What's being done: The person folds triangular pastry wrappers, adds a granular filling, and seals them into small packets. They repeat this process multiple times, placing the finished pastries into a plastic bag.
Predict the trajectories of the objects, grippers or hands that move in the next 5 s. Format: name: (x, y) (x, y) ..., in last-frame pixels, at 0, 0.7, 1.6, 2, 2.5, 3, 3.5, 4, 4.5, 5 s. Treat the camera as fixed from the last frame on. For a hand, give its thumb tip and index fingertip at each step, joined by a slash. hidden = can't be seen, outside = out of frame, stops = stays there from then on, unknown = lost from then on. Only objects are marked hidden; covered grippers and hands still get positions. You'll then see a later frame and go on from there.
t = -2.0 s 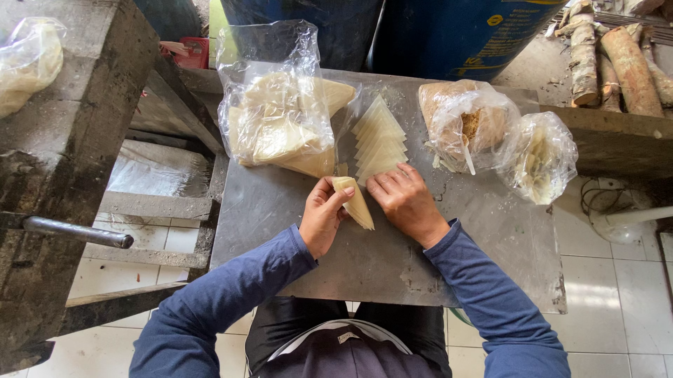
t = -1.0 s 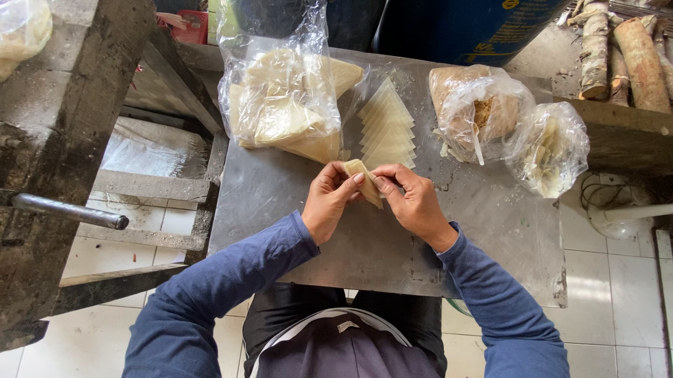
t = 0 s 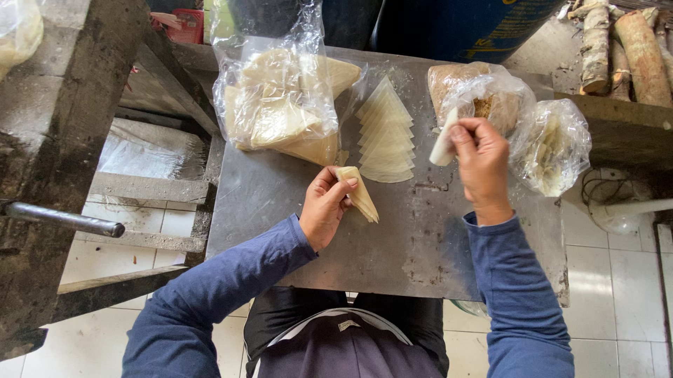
thin triangular pastry wrapper: (444, 142) (386, 157) (384, 163) (384, 163) (384, 163) (384, 163) (384, 163) (384, 163) (384, 163) hidden
thin triangular pastry wrapper: hidden hidden hidden hidden hidden (374, 194) (375, 190) (409, 161) (447, 150) (384, 172)
left hand: (352, 181)/(348, 178) (349, 180)/(345, 176) (347, 177)/(342, 175) (357, 183)/(357, 177) (361, 187)/(356, 181) (361, 186)/(358, 181) (362, 186)/(358, 182) (350, 180)/(346, 176) (343, 176)/(337, 173) (339, 173)/(333, 171)
right hand: (454, 128)/(450, 127) (383, 186)/(376, 172) (381, 190)/(373, 175) (371, 198)/(374, 180) (369, 199)/(372, 182) (378, 190)/(375, 185) (382, 188)/(380, 184) (435, 146)/(431, 140) (459, 135)/(456, 132) (389, 181)/(382, 171)

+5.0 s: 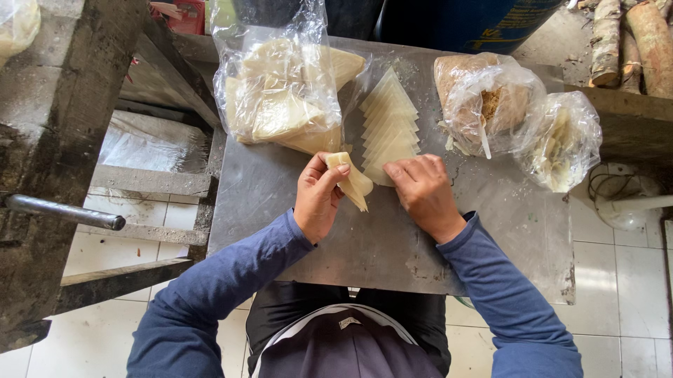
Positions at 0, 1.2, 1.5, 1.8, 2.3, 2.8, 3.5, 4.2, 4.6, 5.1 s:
folded stack of triangular pastry wrappers: (350, 178) (355, 179) (361, 181) (365, 181) (368, 181) (365, 186) (349, 177) (349, 177) (352, 176) (372, 181)
thin triangular pastry wrapper: hidden hidden hidden hidden hidden (377, 183) (391, 171) (388, 167) (388, 167) hidden
left hand: (343, 166)/(337, 164) (347, 168)/(344, 165) (359, 176)/(354, 171) (361, 175)/(362, 173) (369, 186)/(367, 171) (368, 183)/(363, 178) (348, 165)/(341, 161) (348, 165)/(342, 161) (351, 165)/(346, 162) (365, 177)/(369, 177)
right hand: (394, 175)/(387, 165) (386, 189)/(381, 176) (386, 189)/(386, 166) (377, 195)/(378, 178) (385, 185)/(381, 176) (379, 188)/(376, 181) (416, 162)/(414, 154) (384, 195)/(376, 181) (386, 194)/(380, 178) (380, 192)/(380, 172)

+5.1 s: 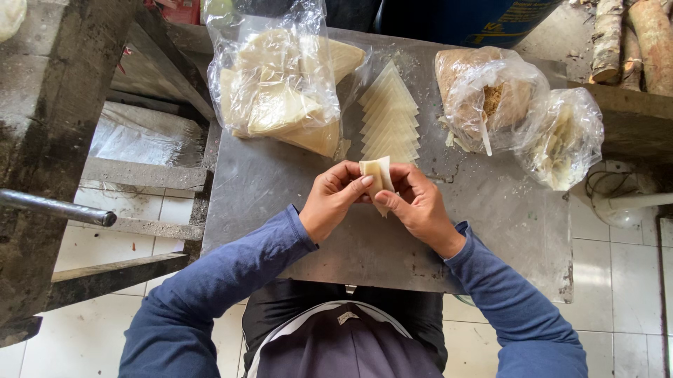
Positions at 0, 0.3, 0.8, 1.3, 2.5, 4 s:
folded stack of triangular pastry wrappers: (373, 182) (364, 183) (352, 175) (350, 173) (376, 181) (379, 187)
left hand: (366, 178)/(370, 177) (355, 170)/(358, 171) (342, 160)/(342, 162) (339, 159)/(340, 162) (371, 183)/(373, 180) (378, 193)/(377, 181)
right hand: (381, 193)/(381, 173) (400, 177)/(397, 172) (407, 177)/(404, 167) (387, 203)/(379, 189) (380, 200)/(386, 177) (385, 198)/(391, 190)

